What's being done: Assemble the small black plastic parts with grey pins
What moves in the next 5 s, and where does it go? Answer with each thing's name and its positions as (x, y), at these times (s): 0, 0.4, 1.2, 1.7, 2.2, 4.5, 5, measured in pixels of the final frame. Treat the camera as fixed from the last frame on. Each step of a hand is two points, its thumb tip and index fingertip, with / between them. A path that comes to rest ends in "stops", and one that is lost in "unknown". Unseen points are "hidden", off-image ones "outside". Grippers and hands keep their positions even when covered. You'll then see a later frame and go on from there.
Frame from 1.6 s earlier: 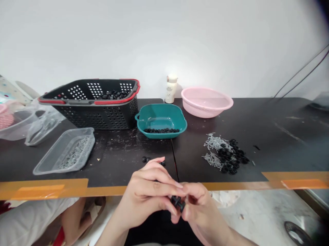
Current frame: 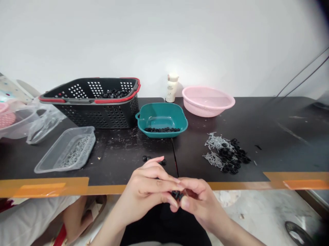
black plastic caster assembly: (177, 195) (180, 200) (179, 195) (180, 196) (176, 188) hidden hidden
left hand: (179, 201)/(185, 192) (184, 206)/(189, 196) (180, 195)/(185, 186) (181, 199)/(189, 188) (180, 192)/(183, 183) unknown
right hand: (179, 205)/(170, 202) (184, 212)/(180, 200) (183, 204)/(176, 189) (185, 207)/(178, 201) (179, 198)/(177, 200) unknown

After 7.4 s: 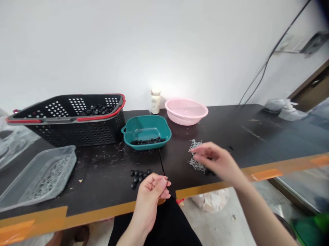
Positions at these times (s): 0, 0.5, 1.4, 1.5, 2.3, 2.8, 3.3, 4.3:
small black plastic wheel: (160, 183) (169, 177) (153, 182) (152, 183) (154, 199) (156, 199) (153, 192) (161, 193)
black plastic wheel housing: hidden hidden (159, 186) (158, 187) (159, 195) (160, 196) (155, 194) (163, 192)
left hand: (165, 178)/(166, 180) (169, 174)/(170, 172) (155, 181)/(151, 183) (154, 183)/(150, 185) (166, 199)/(151, 202) (168, 200)/(155, 203) (164, 192)/(157, 193) (160, 193)/(161, 189)
right hand: (194, 156)/(193, 151) (206, 137)/(209, 139) (158, 182)/(155, 171) (158, 183)/(154, 172) (160, 198)/(154, 189) (162, 201)/(156, 189) (165, 201)/(154, 182) (163, 194)/(166, 183)

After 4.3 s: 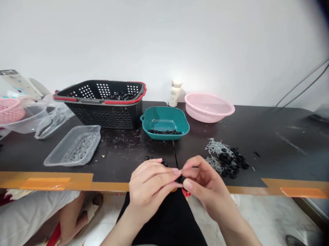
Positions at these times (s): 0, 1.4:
small black plastic wheel: (180, 180) (175, 189)
black plastic wheel housing: (183, 180) (177, 188)
left hand: (180, 179)/(181, 176) (182, 195)/(179, 181)
right hand: (183, 181)/(186, 173) (178, 190)/(193, 187)

